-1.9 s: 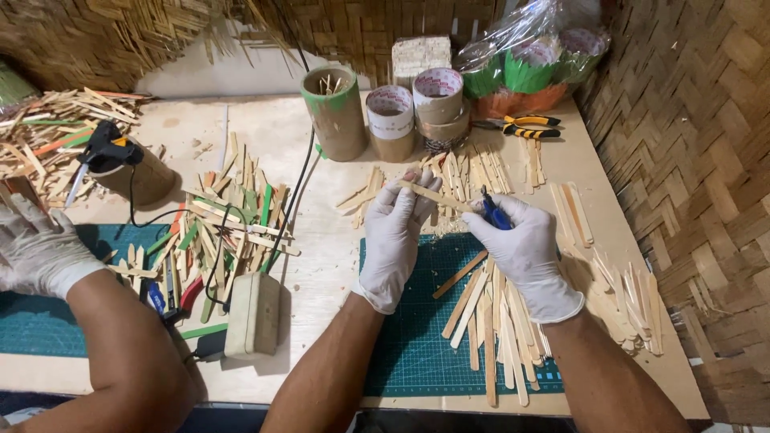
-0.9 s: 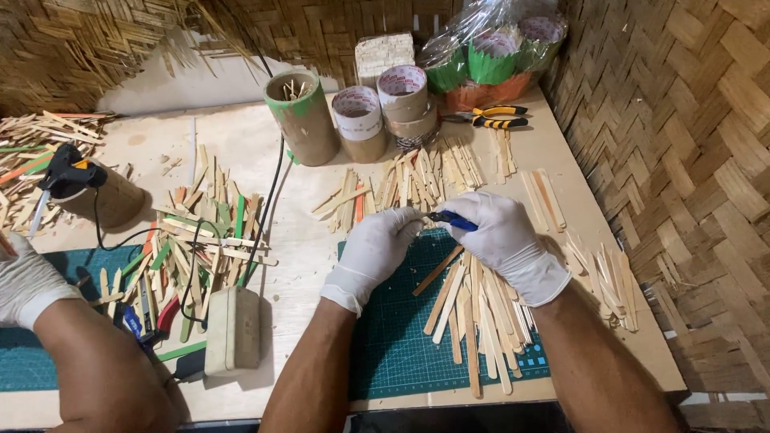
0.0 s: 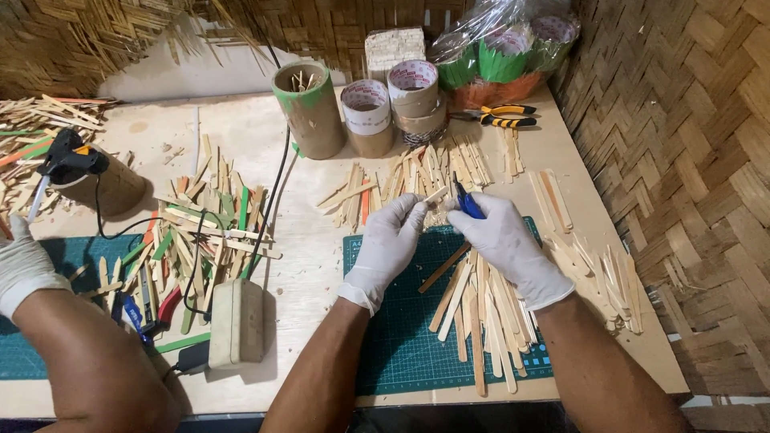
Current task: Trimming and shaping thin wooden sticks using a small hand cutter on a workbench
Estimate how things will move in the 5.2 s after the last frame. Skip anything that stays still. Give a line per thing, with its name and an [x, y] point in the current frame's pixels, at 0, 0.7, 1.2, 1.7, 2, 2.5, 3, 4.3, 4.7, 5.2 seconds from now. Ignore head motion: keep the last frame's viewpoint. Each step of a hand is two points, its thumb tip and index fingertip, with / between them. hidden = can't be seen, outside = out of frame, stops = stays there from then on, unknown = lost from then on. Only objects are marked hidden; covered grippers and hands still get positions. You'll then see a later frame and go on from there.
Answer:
blue-handled cutter: [466, 201] [473, 200] [456, 202] [454, 199] [493, 172] [457, 205] [471, 192] [450, 212] stops
thin wooden stick: [431, 198] [420, 192] [423, 192] [423, 195] [419, 188] [416, 190] [443, 217] [417, 191] stops
left hand: [423, 205]/[432, 208] [415, 199]/[422, 202] [415, 200]/[422, 201] [418, 203]/[426, 202] [417, 193]/[423, 187] [413, 196]/[420, 197] [451, 214]/[455, 224] [416, 195]/[423, 192] stops
right hand: [445, 212]/[447, 220] [459, 225]/[445, 198] [441, 224]/[450, 193] [436, 213]/[449, 193] [481, 180]/[470, 158] [433, 214]/[438, 194] [446, 207]/[449, 188] [434, 221]/[439, 201] [431, 221]/[432, 207] [432, 224]/[433, 213]

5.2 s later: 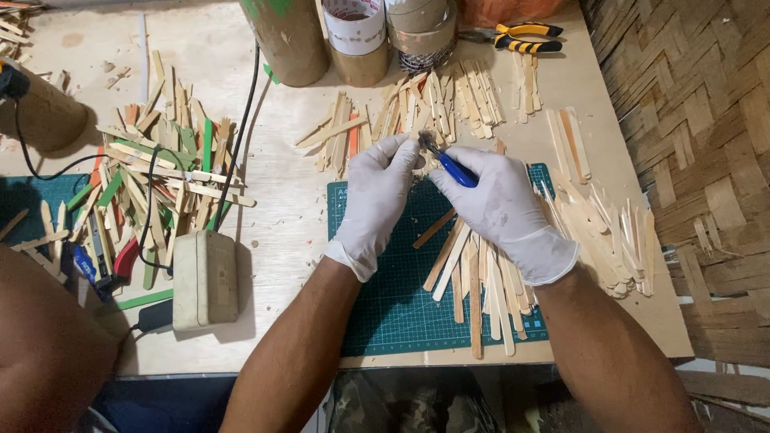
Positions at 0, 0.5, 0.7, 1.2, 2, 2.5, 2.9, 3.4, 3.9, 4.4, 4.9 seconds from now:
blue-handled cutter: [449, 162] [446, 162] [442, 159] [447, 161] [452, 161] [454, 166] [449, 163] [452, 164] [480, 156] [469, 160] [465, 168]
thin wooden stick: [416, 131] [416, 133] [415, 133] [416, 134] [420, 137] [423, 139] [424, 144] [426, 144] [431, 139] [433, 142] [433, 151]
left hand: [416, 139]/[423, 136] [413, 141]/[424, 140] [414, 140]/[424, 139] [417, 140]/[427, 142] [425, 146]/[430, 152] [420, 144]/[424, 155] [422, 148]/[423, 160] [427, 148]/[428, 159] [430, 152]/[432, 145] [429, 153]/[430, 141] [428, 162]/[426, 151]
right hand: [432, 171]/[434, 158] [426, 157]/[433, 156] [429, 155]/[434, 163] [423, 159]/[433, 160] [438, 152]/[441, 158] [436, 175]/[456, 172] [443, 165]/[457, 161] [449, 157]/[463, 173] [467, 156]/[468, 138] [466, 166]/[461, 147] [460, 167]/[465, 160]

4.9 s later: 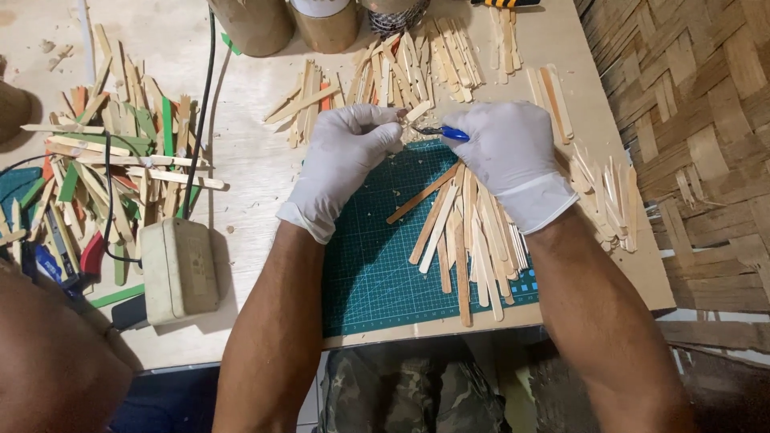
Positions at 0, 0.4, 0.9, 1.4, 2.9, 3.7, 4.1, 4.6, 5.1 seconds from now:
blue-handled cutter: [448, 132] [446, 133] [444, 133] [442, 140] [483, 107] [475, 99] [502, 85] [530, 72] [539, 70]
thin wooden stick: [413, 115] [415, 121] [415, 124] [417, 129] [414, 114] [425, 120] [432, 117] [436, 102] [441, 96]
left hand: [408, 128]/[406, 116] [410, 134]/[406, 121] [405, 140]/[402, 125] [405, 145]/[405, 133] [412, 130]/[415, 108] [420, 137]/[420, 125] [400, 115]/[414, 105] [404, 123]/[407, 115] [404, 110]/[407, 98]
right hand: [443, 132]/[447, 124] [433, 130]/[446, 130] [432, 130]/[449, 132] [426, 150]/[458, 153] [428, 120]/[445, 76] [425, 111]/[432, 98] [445, 91]/[458, 91] [475, 78]/[487, 76] [480, 70]/[492, 68]

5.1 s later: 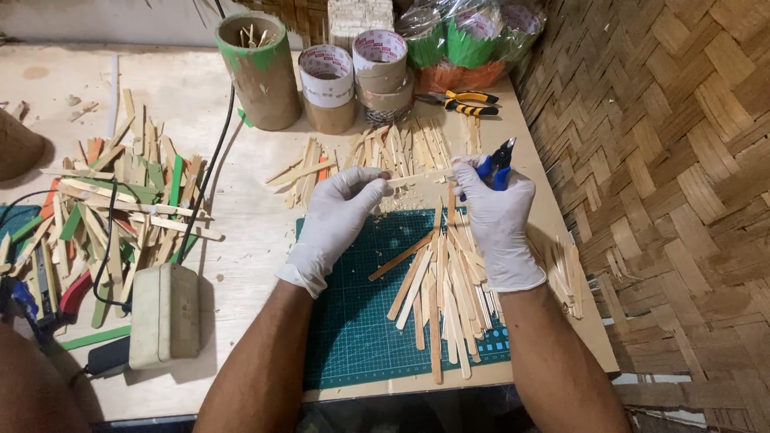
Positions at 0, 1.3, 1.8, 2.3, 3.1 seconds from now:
blue-handled cutter: [497, 166] [489, 177] [471, 186] [461, 183] [479, 168]
thin wooden stick: [420, 178] [405, 177] [387, 184] [363, 163] [427, 193]
left hand: [390, 186]/[393, 177] [425, 197]/[414, 173] [424, 195]/[419, 175] [395, 172]/[404, 184] [420, 214]/[429, 211]
right hand: [452, 161]/[461, 161] [444, 164]/[452, 168] [429, 175]/[436, 173] [420, 179]/[425, 172] [431, 171]/[445, 170]

